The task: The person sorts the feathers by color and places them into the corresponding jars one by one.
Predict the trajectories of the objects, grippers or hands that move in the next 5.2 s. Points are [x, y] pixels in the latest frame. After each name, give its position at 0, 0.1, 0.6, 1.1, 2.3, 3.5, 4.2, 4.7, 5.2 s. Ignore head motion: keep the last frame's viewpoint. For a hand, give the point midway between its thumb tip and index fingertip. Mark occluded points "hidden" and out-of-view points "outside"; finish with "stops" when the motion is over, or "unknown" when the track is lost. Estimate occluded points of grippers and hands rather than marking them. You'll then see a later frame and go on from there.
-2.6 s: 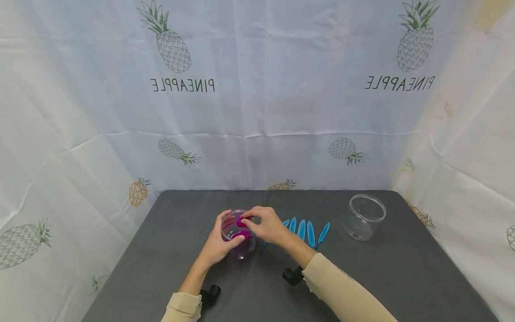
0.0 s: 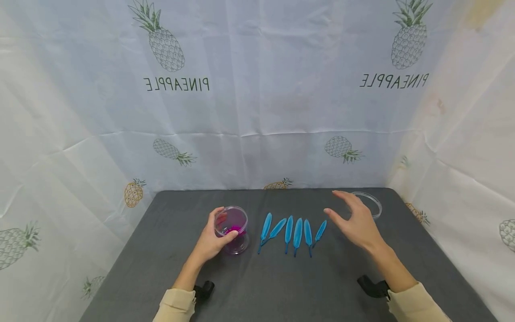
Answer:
clear plastic jar with magenta feathers: [233, 230] [232, 230] [228, 228] [226, 227] [226, 227] [220, 223] stops
clear plastic jar for blue feathers: [367, 206] [367, 206] [367, 206] [367, 206] [358, 215] [357, 224] stops
left hand: [228, 222] [227, 222] [223, 221] [219, 219] [220, 219] [212, 214] [203, 209] [226, 207] [261, 213]
right hand: [332, 204] [337, 202] [358, 199] [374, 200] [370, 206] [364, 216] stops

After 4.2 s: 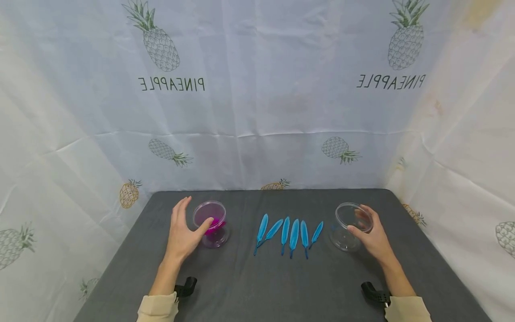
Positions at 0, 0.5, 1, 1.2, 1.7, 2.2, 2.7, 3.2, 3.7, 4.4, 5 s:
left hand: [198, 210] [221, 208] [256, 214] [266, 215] [292, 219] [306, 217] unknown

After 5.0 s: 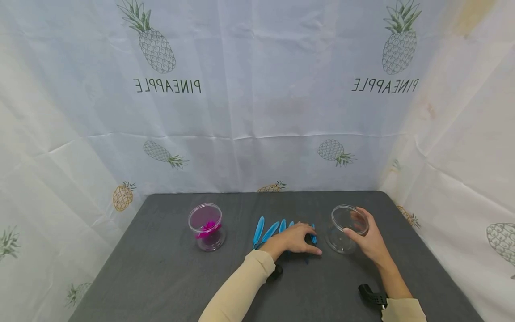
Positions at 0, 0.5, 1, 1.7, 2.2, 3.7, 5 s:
blue feather: [314, 238] [314, 234] [315, 231] [318, 216] [321, 205] [340, 209] [342, 222]
left hand: [320, 246] [322, 239] [318, 226] [315, 209] [314, 198] [335, 202] [341, 214]

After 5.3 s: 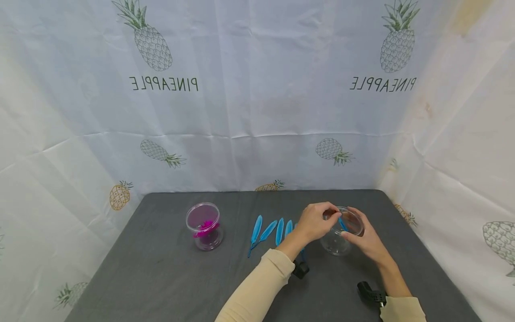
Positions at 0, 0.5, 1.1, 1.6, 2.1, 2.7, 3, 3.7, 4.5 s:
blue feather: [342, 224] [335, 242] stops
left hand: [343, 216] [343, 217] [331, 211] [321, 215] [313, 226] [308, 242] [307, 248] [305, 252] [311, 243]

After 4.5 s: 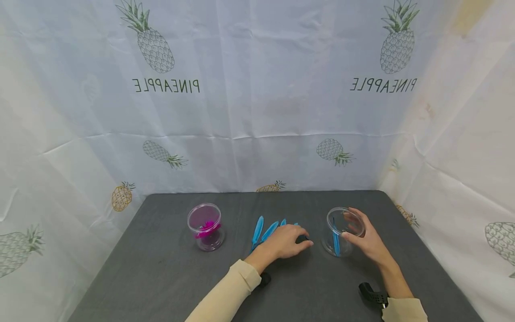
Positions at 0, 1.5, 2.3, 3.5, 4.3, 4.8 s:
blue feather: hidden [310, 215] [318, 203] [334, 214] [333, 225] [336, 227]
left hand: [312, 244] [307, 206] [312, 194] [328, 204] [332, 216] [331, 219]

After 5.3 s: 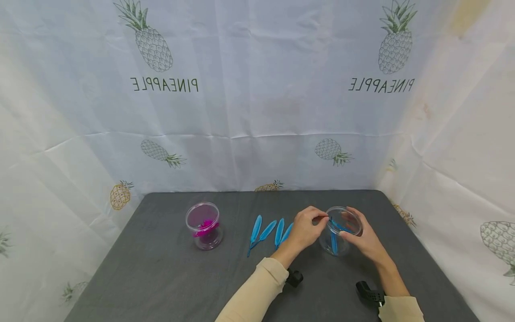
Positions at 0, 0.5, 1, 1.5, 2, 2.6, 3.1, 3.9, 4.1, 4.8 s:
blue feather: [337, 227] [337, 237] stops
left hand: [331, 220] [330, 220] [318, 214] [306, 219] [298, 230] [295, 238] [293, 241] [294, 249] [294, 249] [297, 242]

